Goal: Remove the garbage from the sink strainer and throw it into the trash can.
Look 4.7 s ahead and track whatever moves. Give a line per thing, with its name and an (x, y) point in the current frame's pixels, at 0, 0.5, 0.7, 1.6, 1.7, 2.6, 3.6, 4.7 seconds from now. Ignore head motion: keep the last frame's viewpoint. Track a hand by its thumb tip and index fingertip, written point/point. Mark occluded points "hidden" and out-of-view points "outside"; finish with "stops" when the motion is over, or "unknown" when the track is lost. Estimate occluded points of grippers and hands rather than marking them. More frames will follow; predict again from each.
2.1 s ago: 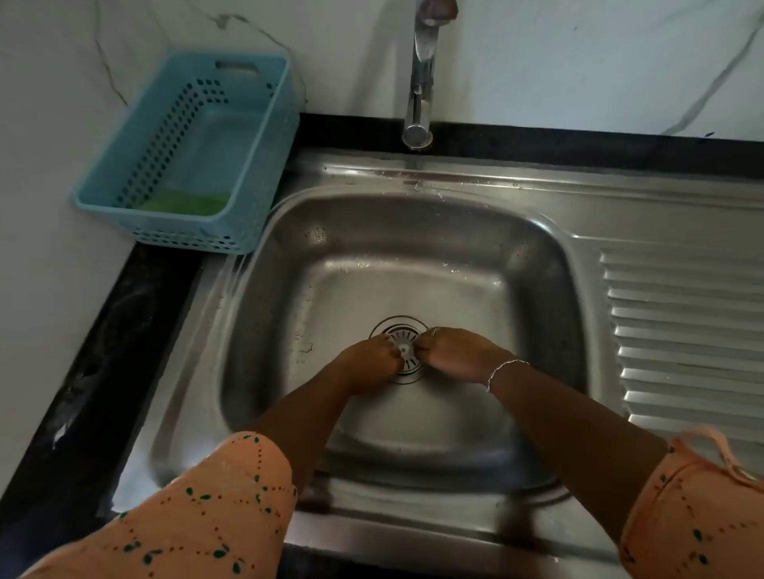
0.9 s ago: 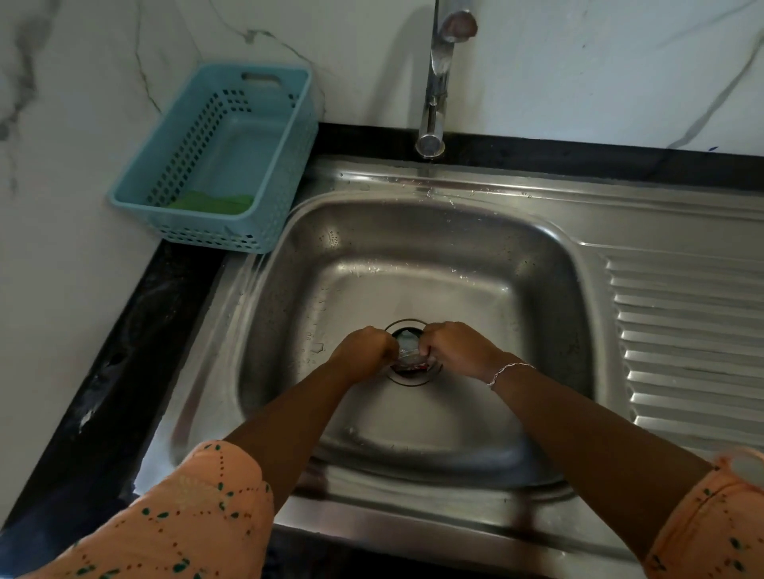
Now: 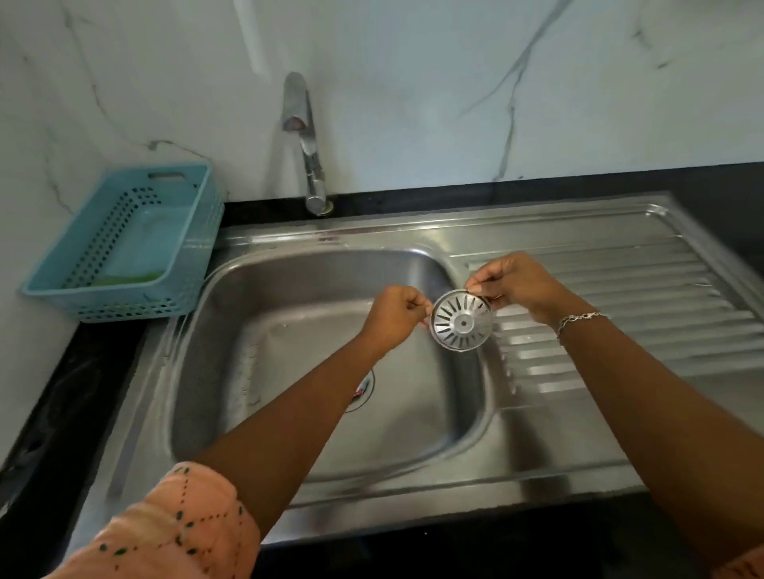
round steel sink strainer: (462, 320) (538, 329) (541, 328) (547, 333) stops
crumpled white and pale blue wrapper: (342, 377) (342, 377) (342, 377) (342, 377) (342, 377) (342, 377) (350, 385) (340, 360)
left hand: (427, 310)/(431, 313) (503, 314)/(497, 323) (506, 310)/(501, 318) (442, 324)/(435, 297) (415, 330)/(406, 295) (310, 372)/(311, 353) (337, 374)/(343, 360) (324, 366)/(323, 357)
right hand: (477, 291)/(471, 287) (547, 300)/(544, 299) (543, 297)/(545, 300) (482, 298)/(469, 280) (448, 303)/(439, 277) (356, 351)/(342, 327) (357, 366)/(356, 341) (351, 337)/(350, 336)

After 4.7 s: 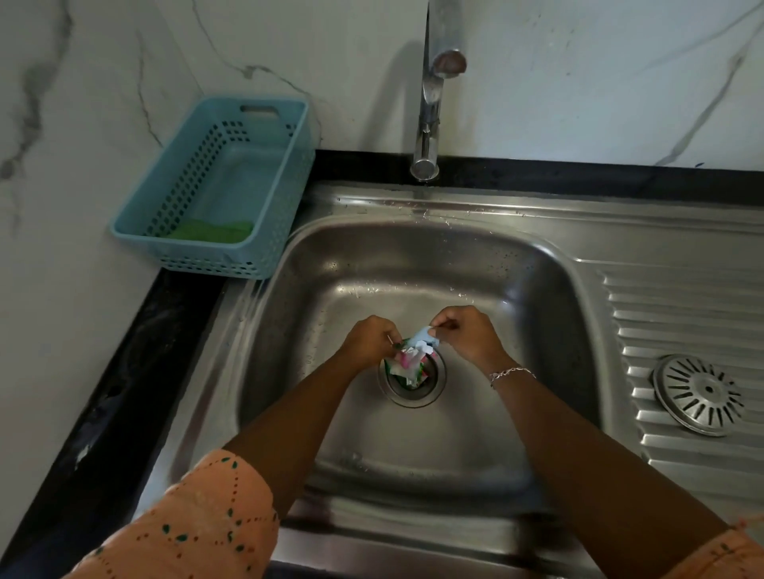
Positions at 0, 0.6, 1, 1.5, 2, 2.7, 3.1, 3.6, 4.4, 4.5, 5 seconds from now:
crumpled white and pale blue wrapper: (414, 353) (366, 360) (255, 403) outside outside outside outside outside hidden hidden hidden
left hand: (395, 356)/(395, 344) (360, 382)/(351, 374) (245, 434)/(236, 435) outside outside outside outside outside (101, 534)/(38, 468) (170, 482)/(119, 418) (366, 376)/(364, 334)
right hand: (431, 332)/(431, 330) (357, 312)/(363, 326) (255, 389)/(247, 366) outside outside outside outside outside (126, 509)/(61, 453) (185, 466)/(143, 404) (430, 346)/(400, 300)

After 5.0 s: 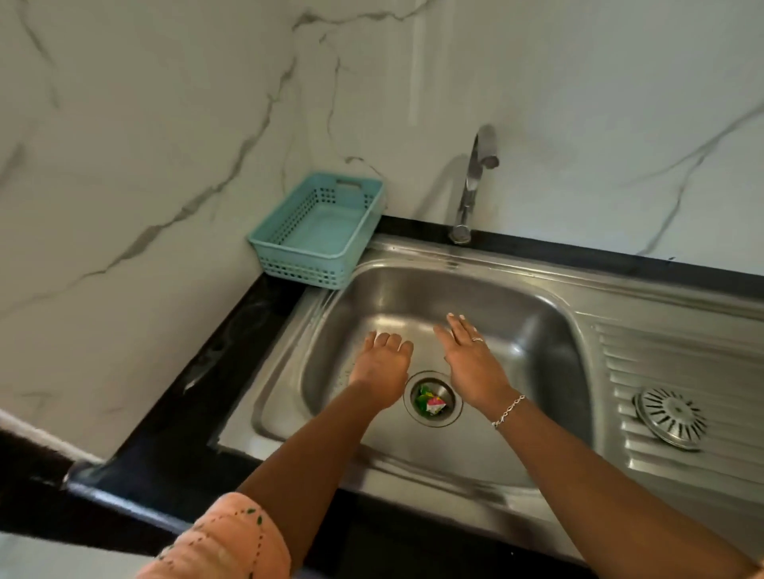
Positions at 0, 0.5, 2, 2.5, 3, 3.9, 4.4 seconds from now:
small green wrapper scrap: (424, 398) (424, 398) (428, 397) (432, 373) (425, 333) (245, 402) outside
small pink and white wrapper scrap: (437, 405) (437, 405) (448, 385) (457, 362) (454, 326) (229, 407) outside
left hand: (403, 370)/(405, 339) (421, 374)/(425, 364) (420, 382)/(423, 379) (428, 361)/(428, 362) (419, 336)/(417, 334) (189, 451)/(182, 455) outside
right hand: (456, 354)/(436, 316) (468, 379)/(454, 370) (462, 378)/(456, 383) (471, 361)/(465, 361) (465, 327)/(464, 329) (248, 404)/(246, 404) outside

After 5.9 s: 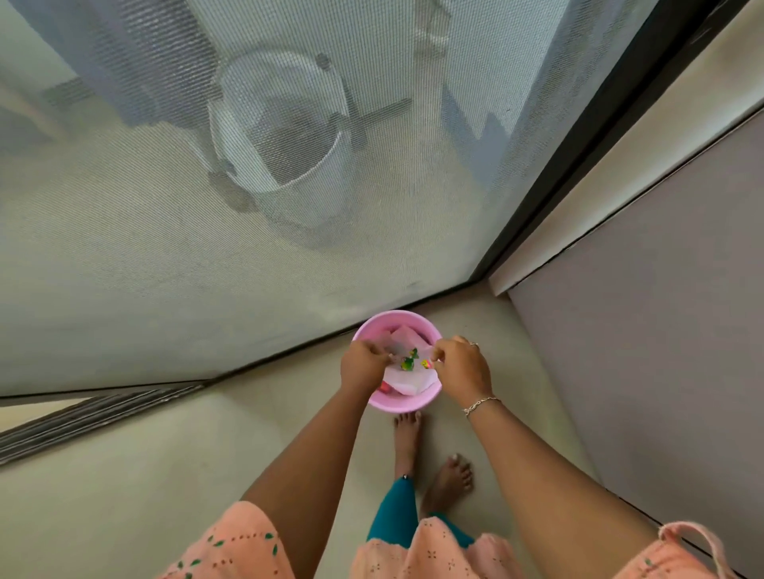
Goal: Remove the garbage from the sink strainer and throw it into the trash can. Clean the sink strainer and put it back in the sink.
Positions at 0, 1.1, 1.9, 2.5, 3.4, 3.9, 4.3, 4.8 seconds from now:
left hand: (389, 359)/(386, 364) (710, 166)/outside unknown
right hand: (445, 356)/(436, 355) (741, 133)/outside unknown

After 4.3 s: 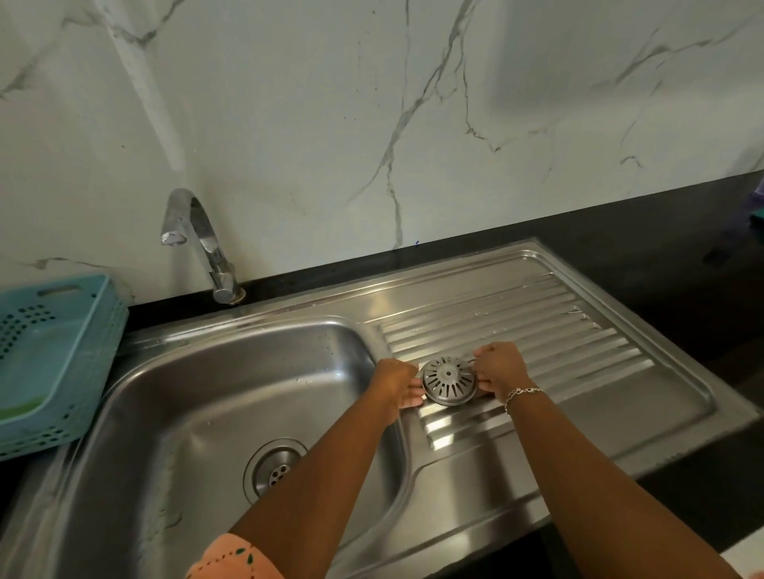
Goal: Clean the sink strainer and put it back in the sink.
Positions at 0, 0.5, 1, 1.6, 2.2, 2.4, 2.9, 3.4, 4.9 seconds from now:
round steel sink strainer: (449, 380) (408, 366) (276, 384) (211, 415) (224, 412) (230, 405) (246, 372) (239, 371) (239, 359)
left hand: (417, 370)/(419, 372) (377, 375)/(381, 368) (245, 397)/(250, 389) (182, 425)/(190, 414) (199, 420)/(200, 411) (206, 413)/(206, 404) (227, 375)/(235, 369) (221, 377)/(231, 369) (222, 339)/(256, 343)
right hand: (482, 363)/(472, 363) (423, 351)/(425, 341) (295, 357)/(291, 350) (223, 280)/(222, 277) (210, 277)/(214, 277) (220, 310)/(216, 317) (238, 365)/(223, 362) (227, 388)/(224, 345) (249, 405)/(220, 362)

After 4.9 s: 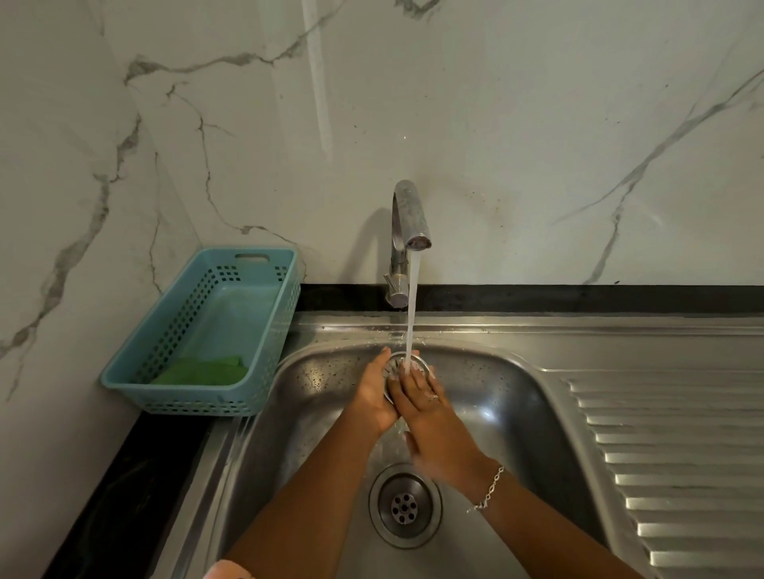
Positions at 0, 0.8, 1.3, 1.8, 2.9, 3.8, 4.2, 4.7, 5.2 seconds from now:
round steel sink strainer: (406, 376) (404, 395) (401, 390) (404, 403) (417, 387) (397, 415) (392, 467) (406, 496) (408, 504)
left hand: (392, 348)/(425, 362) (397, 367)/(408, 385) (391, 395)/(388, 385) (378, 398)/(380, 389) (406, 369)/(410, 365) (370, 395)/(381, 393) (361, 438)/(368, 437) (386, 473)/(386, 485) (383, 491)/(385, 496)
right hand: (409, 432)/(389, 374) (421, 390)/(415, 375) (415, 377)/(417, 370) (422, 395)/(419, 387) (404, 274)/(398, 274) (405, 356)/(399, 334) (421, 466)/(418, 467) (438, 484)/(429, 490) (440, 495)/(437, 499)

